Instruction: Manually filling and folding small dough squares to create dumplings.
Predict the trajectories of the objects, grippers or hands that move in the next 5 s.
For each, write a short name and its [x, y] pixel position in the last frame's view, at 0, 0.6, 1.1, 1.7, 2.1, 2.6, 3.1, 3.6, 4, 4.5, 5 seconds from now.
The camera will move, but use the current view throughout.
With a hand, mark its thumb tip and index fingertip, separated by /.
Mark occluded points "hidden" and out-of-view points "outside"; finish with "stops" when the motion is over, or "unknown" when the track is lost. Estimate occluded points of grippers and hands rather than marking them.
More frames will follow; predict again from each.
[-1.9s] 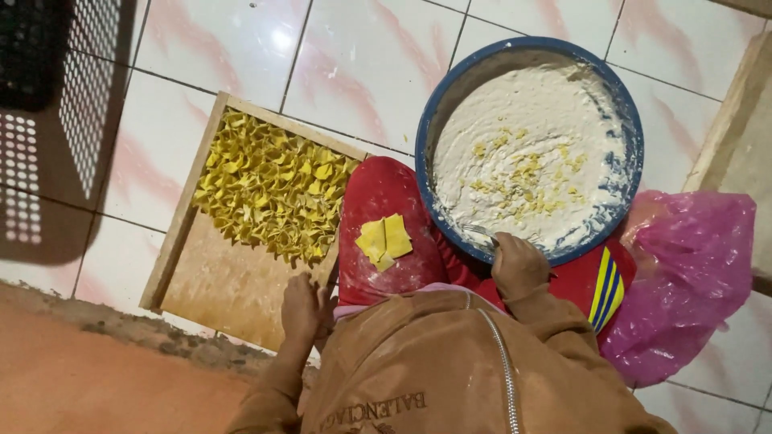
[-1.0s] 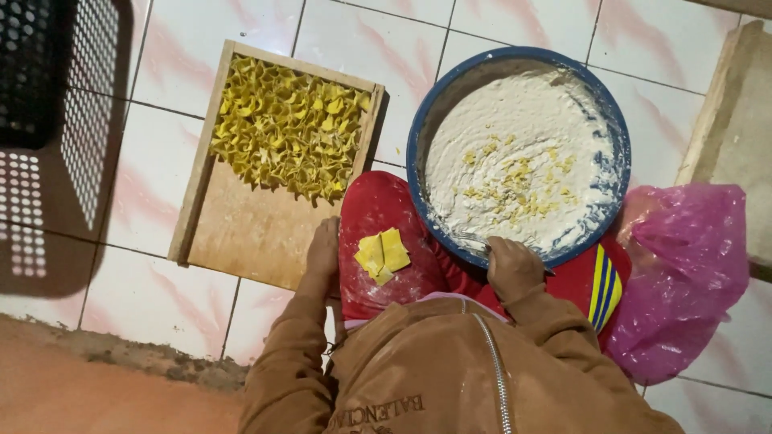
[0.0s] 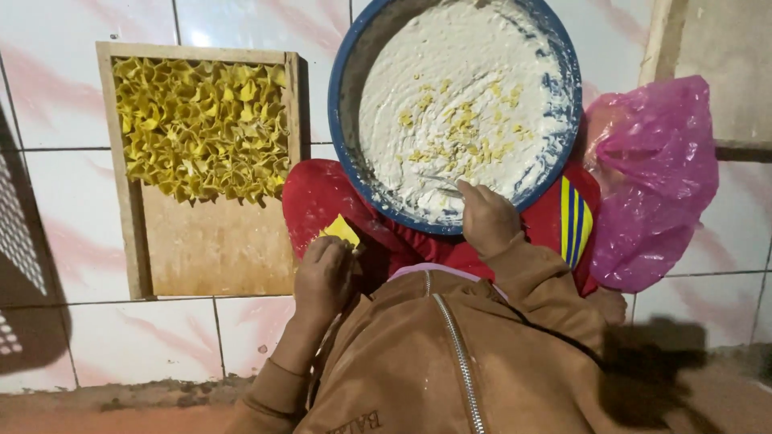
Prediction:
metal fork: [456, 187] [453, 190] [444, 202] [437, 205] [433, 202] [420, 203] [439, 212] [419, 224] [443, 206] [424, 226] [458, 191]
yellow dough square: [340, 233] [331, 237] [351, 223] [346, 215] [356, 203] [382, 192] [384, 189] [395, 218] [402, 212] [407, 220] [413, 218]
left hand: [352, 253]/[347, 250] [302, 229]/[313, 225] [339, 225]/[340, 230] [333, 217]/[334, 227] [339, 205]/[343, 215] [353, 199]/[367, 195] [357, 191]/[366, 187] [379, 210]/[391, 223] [382, 214]/[398, 203] [408, 222]/[407, 207] [411, 218]/[408, 207]
right hand: [468, 198]/[457, 186] [471, 194]/[455, 188] [457, 206]/[453, 205] [447, 207]/[445, 216] [445, 209]/[436, 203] [444, 208]/[429, 199] [434, 215]/[435, 189] [414, 225]/[404, 202] [423, 211]/[419, 207] [405, 237]/[409, 213] [452, 208]/[450, 213]

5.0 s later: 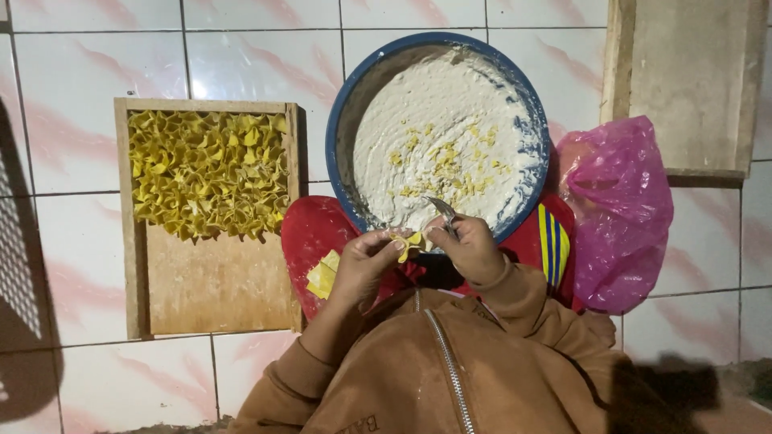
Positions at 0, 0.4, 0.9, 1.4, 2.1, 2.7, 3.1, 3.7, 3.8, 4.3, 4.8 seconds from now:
metal fork: [448, 217] [427, 227] [418, 226] [407, 240] [410, 234] [443, 223] [445, 221] [445, 231] [444, 232] [439, 231] [364, 259]
yellow dough square: [408, 244] [410, 235] [392, 240] [392, 251] [382, 258] hidden hidden hidden hidden hidden hidden
yellow dough square: hidden hidden hidden hidden hidden [337, 278] [337, 278] [343, 268] [332, 264] [296, 260] [292, 276]
left hand: [406, 241]/[403, 231] [405, 244]/[405, 227] [386, 245]/[375, 223] [391, 250]/[382, 237] [383, 263]/[380, 256] [279, 243]/[277, 247] [276, 240]/[273, 234] [334, 272]/[328, 272] [322, 272]/[315, 271] [292, 270]/[281, 264] [279, 276]/[280, 289]
right hand: [443, 233]/[442, 237] [411, 238]/[417, 227] [413, 243]/[413, 233] [405, 241]/[399, 234] [399, 245]/[396, 232] [429, 239]/[428, 226] [456, 234]/[450, 224] [453, 236]/[444, 230] [452, 237]/[443, 232] [451, 238]/[443, 232] [376, 262]/[370, 259]

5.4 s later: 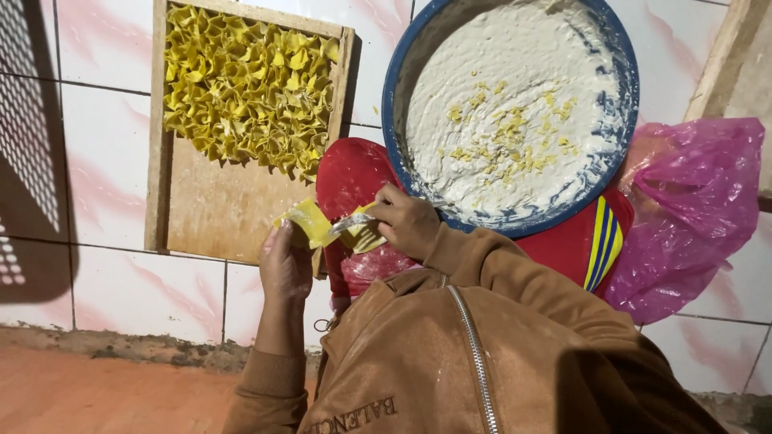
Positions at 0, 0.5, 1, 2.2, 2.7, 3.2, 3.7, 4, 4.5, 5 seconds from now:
metal fork: [363, 218] [391, 201] [389, 205] [388, 200] [375, 217] [399, 185] [480, 193] [478, 200] [463, 212] [455, 208]
yellow dough square: [306, 223] [319, 219] [357, 233] [362, 226] [358, 210] [364, 209] [348, 208] [348, 203] [361, 199] [410, 193]
left hand: [290, 222]/[292, 233] [305, 214]/[311, 230] [342, 227]/[341, 244] [381, 235]/[374, 220] [347, 216]/[351, 221] [362, 225]/[359, 210] [354, 212]/[348, 201] [349, 207]/[346, 201] [357, 204]/[355, 205] [412, 209]/[413, 185]
right hand: [380, 221]/[369, 216] [392, 217]/[385, 203] [381, 223]/[376, 212] [375, 224]/[371, 216] [368, 230]/[367, 226] [400, 199]/[388, 181] [494, 199]/[482, 192] [489, 206]/[480, 209] [465, 210]/[461, 211] [467, 215]/[457, 202]

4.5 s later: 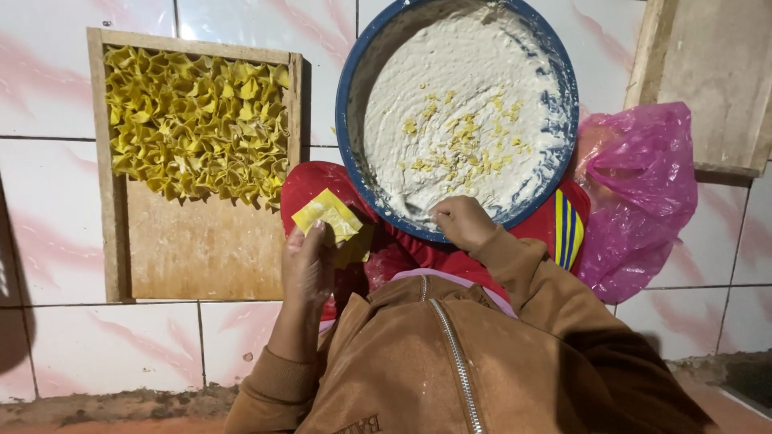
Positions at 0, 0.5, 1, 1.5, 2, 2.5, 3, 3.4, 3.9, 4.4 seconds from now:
metal fork: [431, 217] [419, 216] [418, 222] [429, 251] [415, 255] [427, 223] [410, 250] [445, 209] [445, 225] [408, 230]
yellow dough square: [327, 218] [375, 207] [375, 214] [392, 231] [397, 239] [399, 235] [393, 237] [400, 242] [410, 240] [406, 237]
left hand: [321, 225]/[319, 226] [376, 223]/[374, 199] [367, 239]/[366, 210] [374, 239]/[395, 208] [380, 233]/[398, 254] [390, 236]/[387, 229] [397, 243]/[393, 222] [399, 241]/[401, 223] [403, 252]/[398, 232] [402, 245]/[403, 234]
right hand: [433, 215]/[429, 216] [431, 221]/[420, 211] [438, 229]/[428, 223] [416, 249]/[420, 229] [417, 240]/[404, 231] [417, 224]/[418, 219] [415, 239]/[409, 234] [437, 221]/[429, 221] [429, 236]/[426, 235] [417, 233]/[411, 222]

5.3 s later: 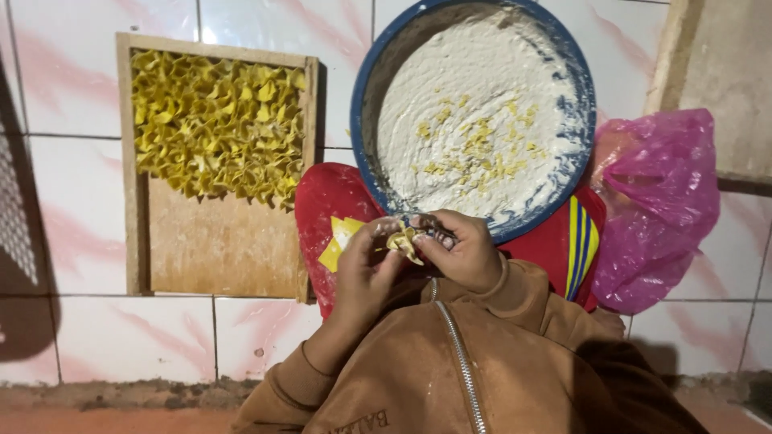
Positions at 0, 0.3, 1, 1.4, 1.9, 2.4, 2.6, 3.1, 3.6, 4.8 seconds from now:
metal fork: [434, 231] [424, 232] [473, 215] [467, 231] [446, 232] [394, 232] [393, 229] [413, 257] [428, 221] [409, 240]
yellow dough square: [404, 242] [375, 246] [307, 224] [278, 214] stops
yellow dough square: hidden hidden [355, 238] [360, 238] [363, 229] [389, 232] [391, 238] [388, 238] [387, 234] [395, 253]
left hand: [401, 249]/[391, 227] [385, 256]/[382, 248] [279, 212]/[273, 207] [358, 240]/[361, 227] [358, 242]/[349, 234] [383, 239]/[383, 226] [377, 236]/[378, 226] [380, 241]/[381, 228] [388, 243]/[377, 219] [401, 263]/[403, 263]
right hand: [420, 237]/[419, 224] [409, 238]/[404, 228] [467, 230]/[462, 223] [463, 232]/[454, 224] [437, 238]/[434, 234] [401, 238]/[396, 229] [402, 234]/[397, 232] [425, 234]/[416, 244] [413, 240]/[417, 234] [418, 245]/[411, 239]

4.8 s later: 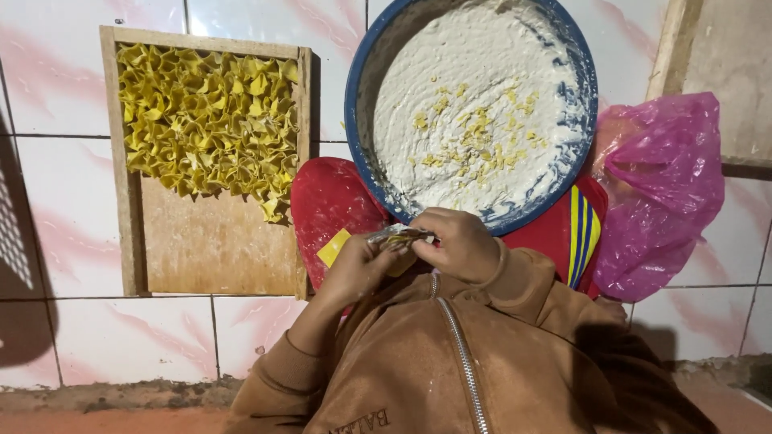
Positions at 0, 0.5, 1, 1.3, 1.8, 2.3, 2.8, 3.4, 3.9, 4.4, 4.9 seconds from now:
metal fork: [408, 234] [436, 187] [438, 203] [435, 211] [408, 210] [409, 219] [390, 233] [409, 220] [452, 195] [475, 199] [466, 201]
yellow dough square: [394, 247] [359, 223] [349, 214] [352, 203] [373, 203] [391, 210] [391, 244] [382, 231] [425, 210] [432, 212] [435, 209]
left hand: [400, 258]/[402, 258] [346, 228]/[349, 221] [330, 215]/[334, 218] [333, 206]/[339, 209] [345, 203]/[360, 194] [358, 216]/[369, 207] [354, 200]/[390, 218] [377, 229]/[383, 223] [422, 210]/[416, 196] [425, 207]/[421, 200] [429, 216]/[431, 201]
right hand: [417, 239]/[410, 233] [455, 192]/[437, 187] [448, 209]/[445, 216] [443, 216]/[437, 213] [426, 215]/[413, 208] [412, 214]/[408, 207] [410, 220]/[397, 216] [404, 218]/[403, 218] [434, 206]/[432, 205] [467, 211]/[460, 206] [445, 222]/[457, 208]

